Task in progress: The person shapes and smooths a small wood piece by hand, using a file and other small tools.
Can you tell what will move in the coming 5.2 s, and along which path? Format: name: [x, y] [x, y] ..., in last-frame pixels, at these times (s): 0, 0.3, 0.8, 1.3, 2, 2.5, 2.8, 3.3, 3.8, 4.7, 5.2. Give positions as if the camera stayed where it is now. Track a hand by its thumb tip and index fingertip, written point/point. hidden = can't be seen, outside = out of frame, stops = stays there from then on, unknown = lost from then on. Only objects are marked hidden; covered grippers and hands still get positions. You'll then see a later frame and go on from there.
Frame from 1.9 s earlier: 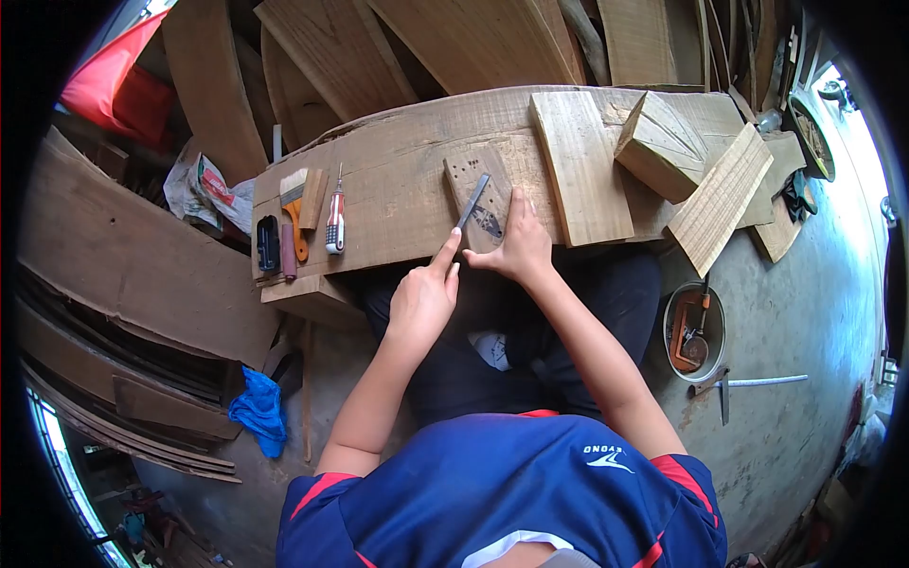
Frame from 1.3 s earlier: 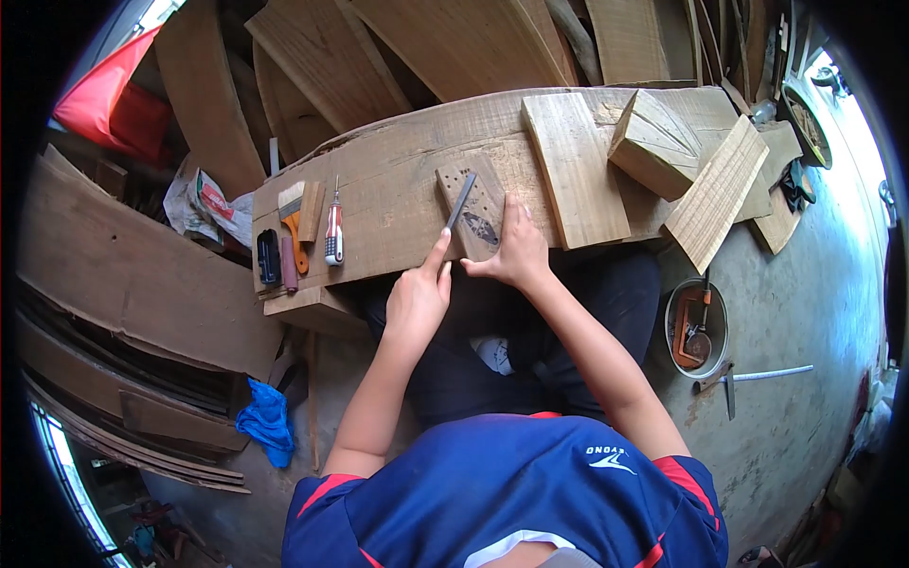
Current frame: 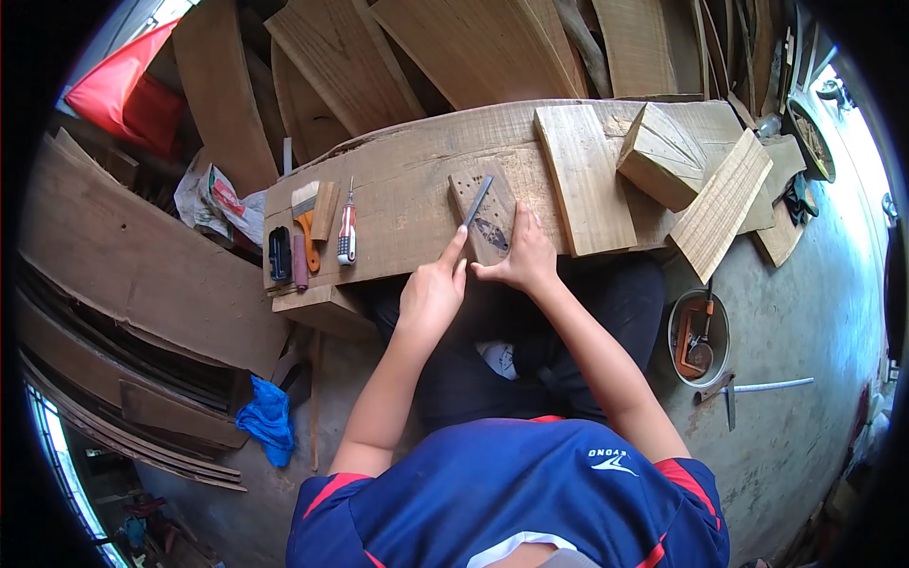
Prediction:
metal hand file: [476, 203] [479, 201] [480, 197] [477, 219] [491, 193] [490, 214] [485, 226] [487, 214] [489, 201] [481, 201] [470, 223]
left hand: [463, 266]/[462, 229] [466, 263]/[465, 226] [467, 257]/[466, 221] [464, 282]/[461, 244] [478, 252]/[478, 216] [473, 277]/[473, 238] [468, 288]/[468, 249] [470, 275]/[470, 238] [476, 262]/[475, 226] [469, 264]/[468, 227] [458, 289]/[454, 251]

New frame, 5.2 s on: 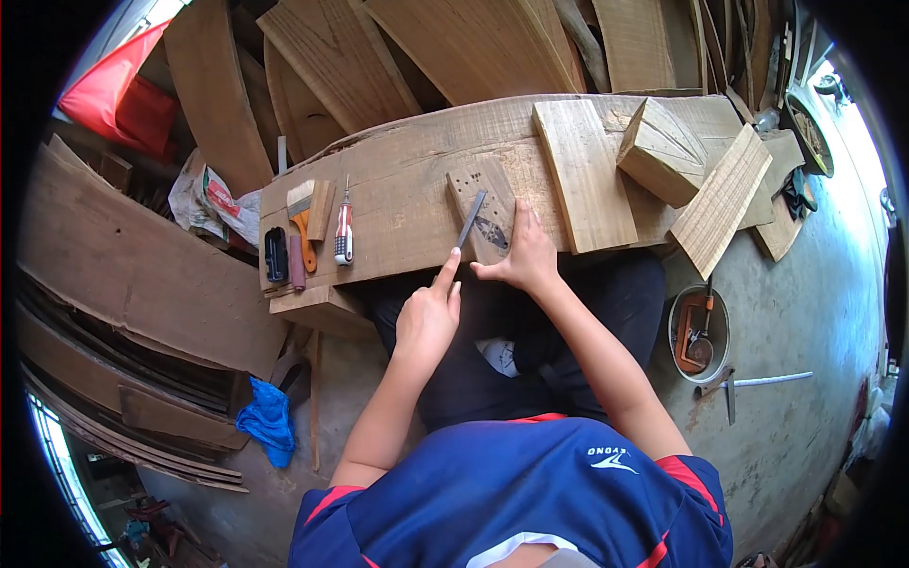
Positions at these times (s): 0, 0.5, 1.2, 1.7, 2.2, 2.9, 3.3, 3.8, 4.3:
metal hand file: [469, 222] [467, 220] [475, 203] [469, 222] [471, 219] [480, 202] [473, 216] [470, 222] [468, 211]
left hand: [458, 289]/[453, 250] [457, 287]/[451, 245] [463, 269]/[460, 229] [457, 288]/[453, 247] [456, 283]/[455, 244] [465, 268]/[465, 227] [460, 279]/[458, 240] [456, 288]/[453, 248] [456, 276]/[453, 236]

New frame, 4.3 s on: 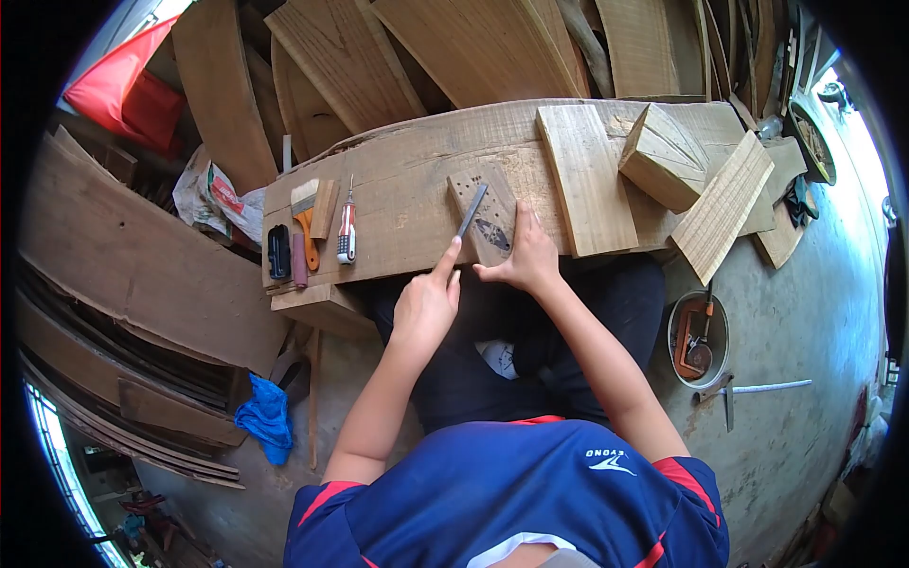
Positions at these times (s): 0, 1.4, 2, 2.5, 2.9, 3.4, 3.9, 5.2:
metal hand file: [470, 213] [478, 193] [482, 193] [482, 186] [478, 191] [473, 195] [465, 205] [465, 216]
left hand: [457, 277]/[455, 237] [466, 254]/[463, 216] [468, 251]/[468, 215] [470, 244]/[469, 206] [465, 252]/[462, 214] [461, 258]/[459, 219] [453, 268]/[450, 229] [455, 278]/[452, 239]

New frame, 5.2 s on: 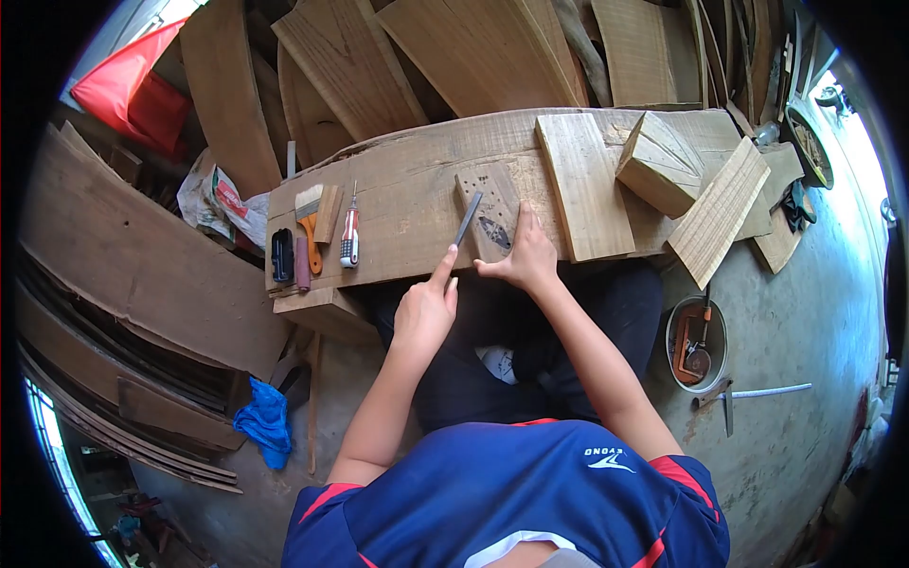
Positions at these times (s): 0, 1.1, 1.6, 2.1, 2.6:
metal hand file: [466, 222] [469, 214] [472, 208] [475, 197] [389, 198]
left hand: [456, 282]/[453, 244] [460, 277]/[455, 238] [463, 268]/[460, 231] [467, 256]/[462, 220] [397, 245]/[378, 217]

